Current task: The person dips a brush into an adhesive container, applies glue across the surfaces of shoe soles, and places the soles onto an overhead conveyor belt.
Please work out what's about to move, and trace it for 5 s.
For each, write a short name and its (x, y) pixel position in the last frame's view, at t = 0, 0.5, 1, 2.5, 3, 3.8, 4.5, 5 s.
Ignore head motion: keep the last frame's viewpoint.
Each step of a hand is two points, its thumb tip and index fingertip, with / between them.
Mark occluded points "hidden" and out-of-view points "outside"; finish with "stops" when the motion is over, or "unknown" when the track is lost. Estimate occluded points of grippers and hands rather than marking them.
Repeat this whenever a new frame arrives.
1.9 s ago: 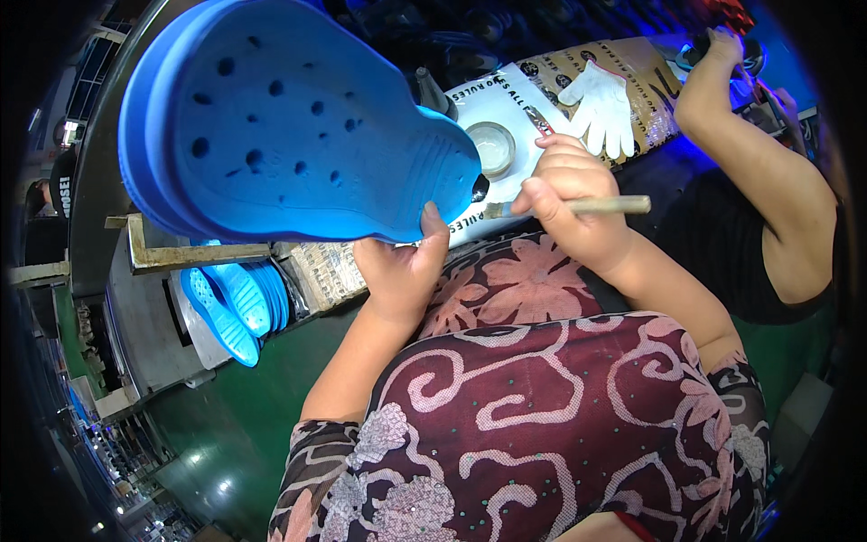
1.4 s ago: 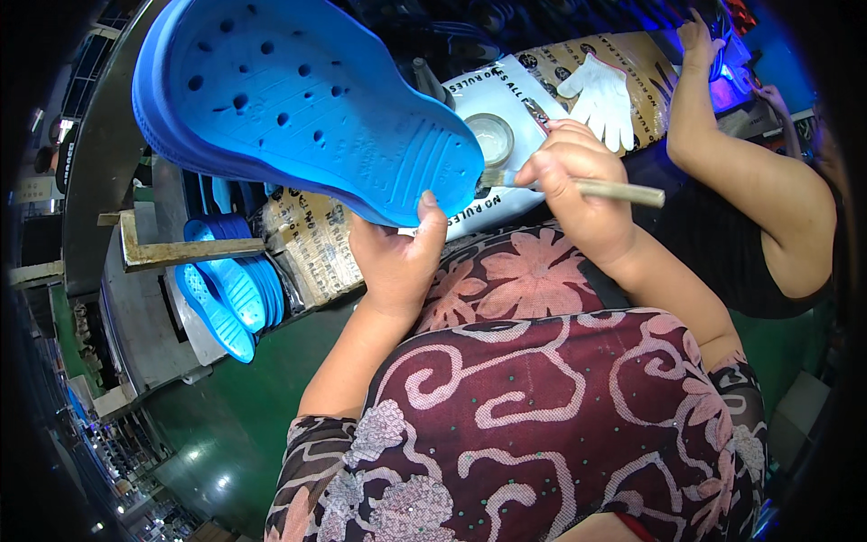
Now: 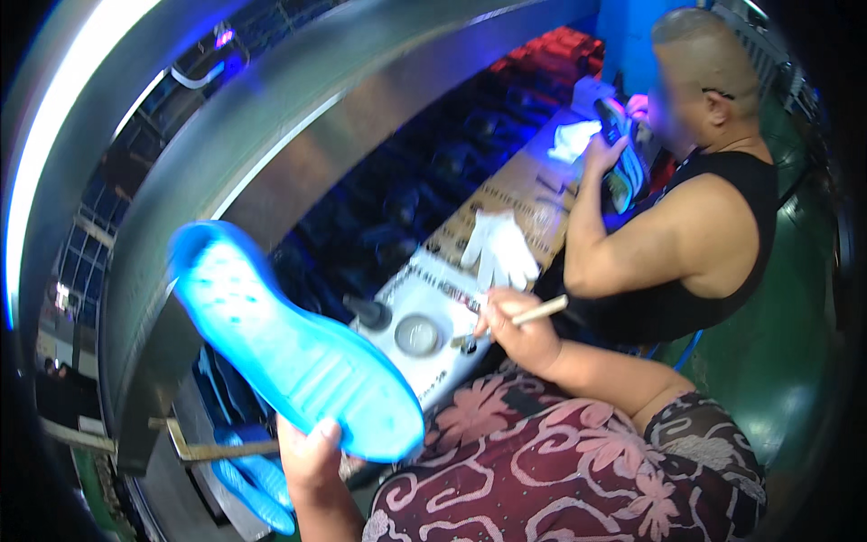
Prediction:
wooden-handled glue brush: (515, 320) (552, 309) (529, 313) (489, 323) (482, 332) (485, 299) (441, 302) (459, 311)
blue shoe sole: (298, 350) outside hidden hidden hidden hidden hidden hidden
blue shoe sole: hidden hidden (329, 409) (329, 409) (329, 409) (329, 409) (324, 416) (289, 360)
blue shoe sole: hidden hidden (250, 488) (250, 488) (273, 499) (288, 438) (302, 446) (302, 446)
left hand: (329, 419)/(308, 366) outside (319, 475)/(318, 475) (295, 523)/(303, 533) (309, 523)/(300, 517) (311, 473)/(280, 471) (336, 446)/(337, 432) (364, 395)/(338, 380)
right hand: (485, 309)/(485, 329) (529, 296)/(521, 319) (515, 296)/(511, 321) (470, 309)/(475, 329) (464, 321)/(469, 341) (468, 286)/(463, 304) (417, 306)/(427, 314) (439, 296)/(436, 315)

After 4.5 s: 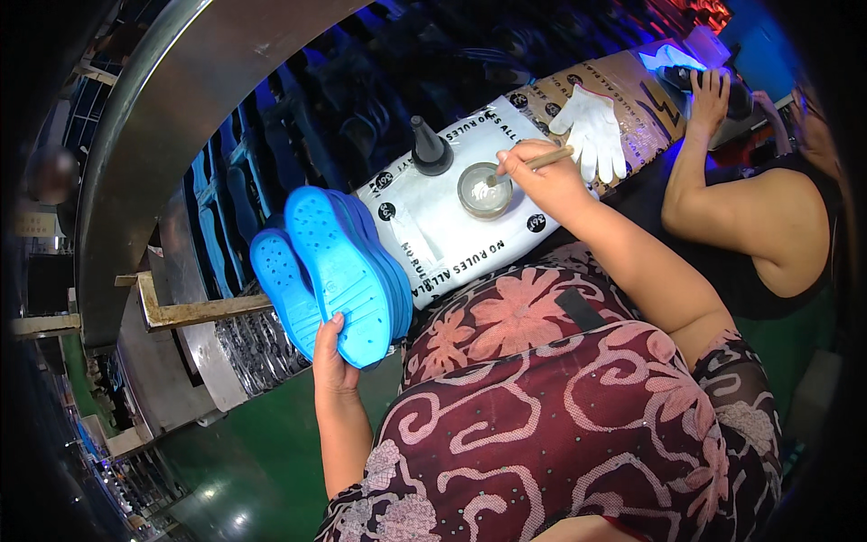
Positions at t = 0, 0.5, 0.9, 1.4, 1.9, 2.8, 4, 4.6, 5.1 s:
wooden-handled glue brush: (531, 164) (575, 179) (564, 238) (576, 234) (569, 252) (585, 235) (647, 217) (603, 206) (506, 173)
blue shoe sole: (339, 275) (317, 191) (315, 153) (322, 160) (302, 190) (292, 206) hidden hidden hidden
left hand: (346, 317)/(348, 297) (410, 255)/(377, 229) (455, 244)/(422, 215) (452, 252)/(422, 226) (452, 254)/(426, 234) (446, 257)/(410, 235) unknown
right hand: (502, 158)/(506, 172) (559, 151)/(540, 174) (518, 232)/(526, 232) (533, 225)/(542, 228) (523, 244)/(534, 247) (537, 218)/(541, 235) (626, 197)/(618, 214) (590, 188)/(571, 203) (486, 175)/(495, 180)

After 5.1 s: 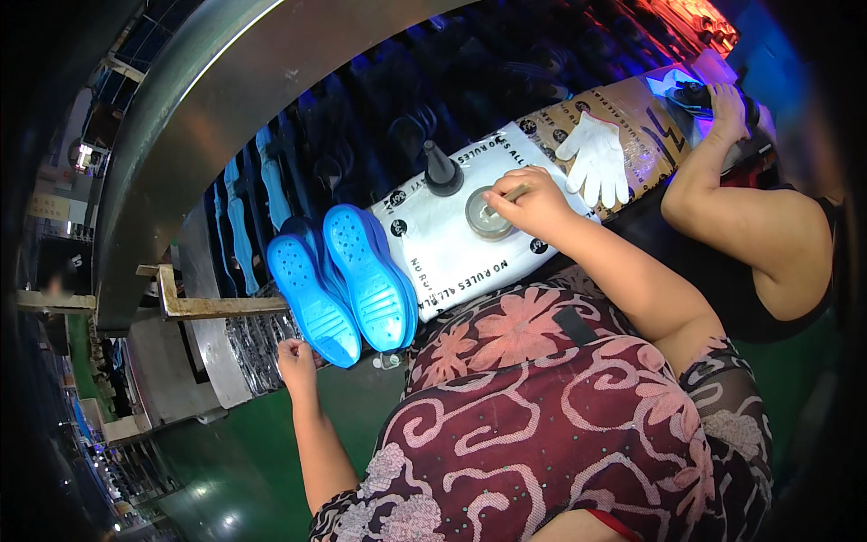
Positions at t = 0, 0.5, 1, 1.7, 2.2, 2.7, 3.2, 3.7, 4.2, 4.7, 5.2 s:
wooden-handled glue brush: (509, 196) (519, 193) (567, 205) (545, 262) (546, 265) (545, 259) (547, 262) (603, 240) (632, 231) (598, 221) (584, 229)
blue shoe sole: (312, 298) (310, 301) (314, 239) (337, 194) (321, 199) (309, 207) (312, 201) (375, 171) hidden hidden hidden
left hand: (307, 342)/(301, 339) (307, 336)/(303, 330) (391, 286)/(357, 268) (436, 277)/(423, 259) (434, 277)/(420, 259) (435, 273)/(421, 256) (436, 274)/(417, 254) (411, 310)/(390, 231) unknown
right hand: (490, 198)/(499, 203) (500, 194)/(508, 200) (558, 180)/(536, 200) (505, 259)/(513, 260) (508, 261)/(518, 261) (517, 247)/(519, 257) (505, 254)/(520, 259) (574, 220)/(575, 238) (622, 212)/(612, 230) (589, 198)/(581, 222) (571, 205)/(563, 230)

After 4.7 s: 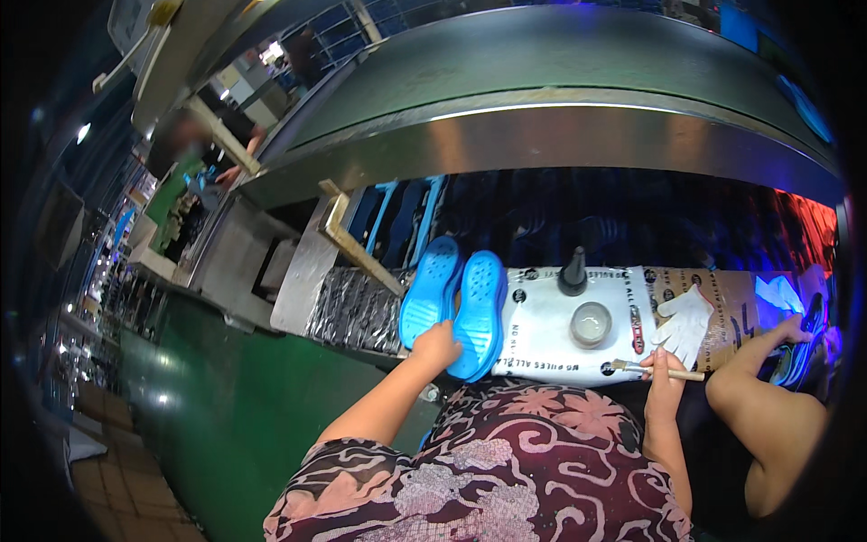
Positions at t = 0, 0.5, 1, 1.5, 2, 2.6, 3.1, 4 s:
wooden-handled glue brush: (658, 370) (646, 369) (630, 367) (624, 371) (609, 377) (616, 371) (631, 373) (676, 389)
blue shoe sole: (478, 314) (484, 310) (509, 249) (517, 243) (501, 250) (484, 261) (500, 257) hidden
left hand: (461, 337)/(448, 317) (465, 333)/(474, 336) (539, 334)/(532, 307) (545, 341)/(543, 317) (547, 343)/(545, 321) (551, 342)/(550, 325) (557, 332)/(553, 316) (796, 137)/(788, 139)
right hand: (662, 349)/(647, 365) (647, 347)/(632, 362) (618, 346)/(608, 356) (606, 348)/(607, 361) (593, 359)/(596, 366) (599, 350)/(599, 361) (612, 351)/(614, 362) (677, 368)/(661, 380)

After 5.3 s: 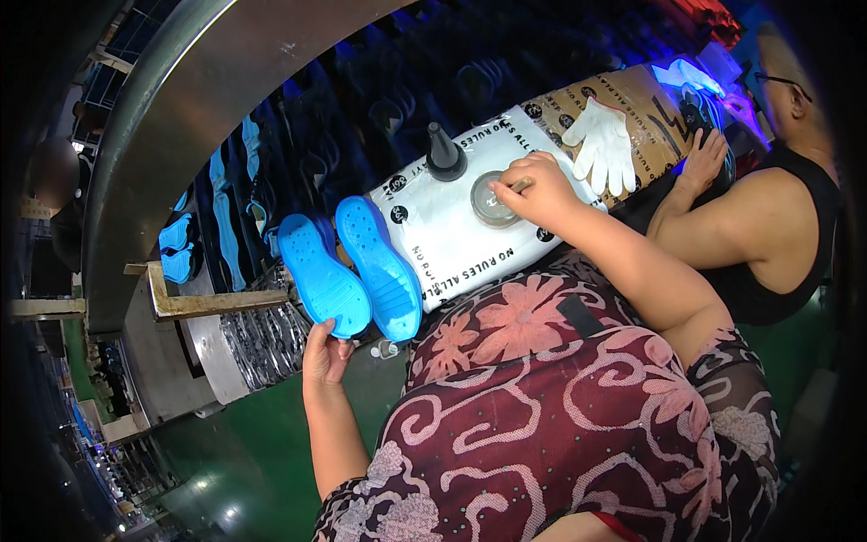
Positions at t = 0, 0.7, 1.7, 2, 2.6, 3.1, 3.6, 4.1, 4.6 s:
wooden-handled glue brush: (512, 190) (558, 169) (565, 241) (549, 253) (560, 254) (568, 250) (633, 230) (642, 224) (600, 217)
blue shoe sole: (322, 275) (318, 217) (309, 183) (299, 196) (302, 251) (288, 257) (656, 79) hidden hidden
left hand: (329, 317)/(336, 315) (403, 270)/(386, 247) (442, 266)/(434, 248) (444, 264)/(433, 247) (450, 270)/(441, 242) (453, 258)/(448, 231) (608, 269)/(572, 181) outside (372, 299)/(350, 286)
right hand: (496, 183)/(509, 190) (570, 139)/(555, 163) (532, 230)/(545, 236) (521, 248)/(531, 247) (529, 243)/(536, 253) (529, 239)/(550, 244) (609, 207)/(610, 226) (631, 203)/(625, 219) (595, 190)/(587, 216)

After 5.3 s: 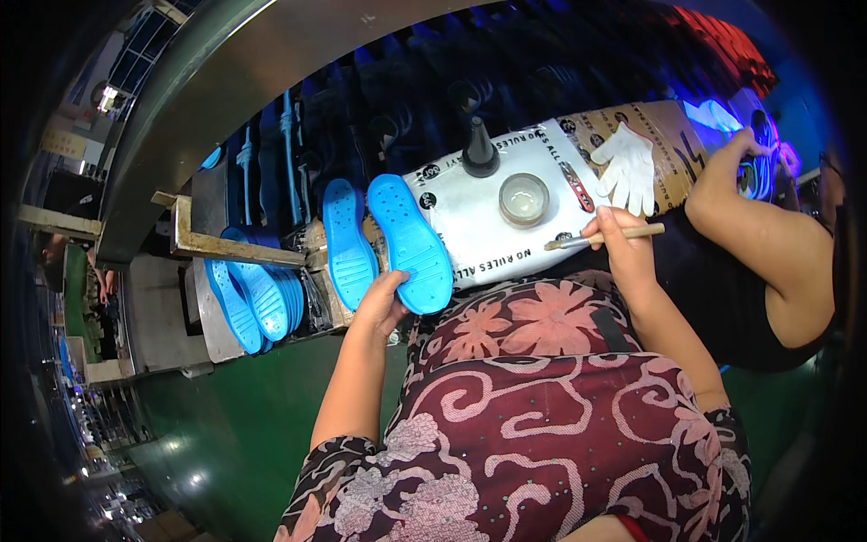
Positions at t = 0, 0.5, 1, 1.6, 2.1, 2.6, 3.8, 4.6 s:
wooden-handled glue brush: (606, 236) (598, 245) (589, 251) (587, 258) (585, 254) (584, 258) (649, 243) (620, 242)
blue shoe sole: (410, 244) (404, 168) (407, 152) (385, 163) (348, 202) (338, 196) hidden hidden
blue shoe sole: (348, 244) (348, 244) (348, 244) (348, 244) (348, 244) (348, 244) (348, 244) (352, 207)
left hand: (406, 270)/(405, 266) (461, 246)/(442, 220) (476, 247)/(459, 222) (481, 252)/(475, 231) (487, 250)/(483, 235) (481, 251)/(474, 230) (520, 95)/(504, 77) (364, 260)/(365, 256)
right hand: (600, 210)/(587, 233) (584, 221)/(572, 241) (562, 238)/(567, 248) (555, 250)/(565, 255) (557, 243)/(562, 252) (563, 237)/(566, 252) (641, 221)/(627, 238) (617, 215)/(601, 238)

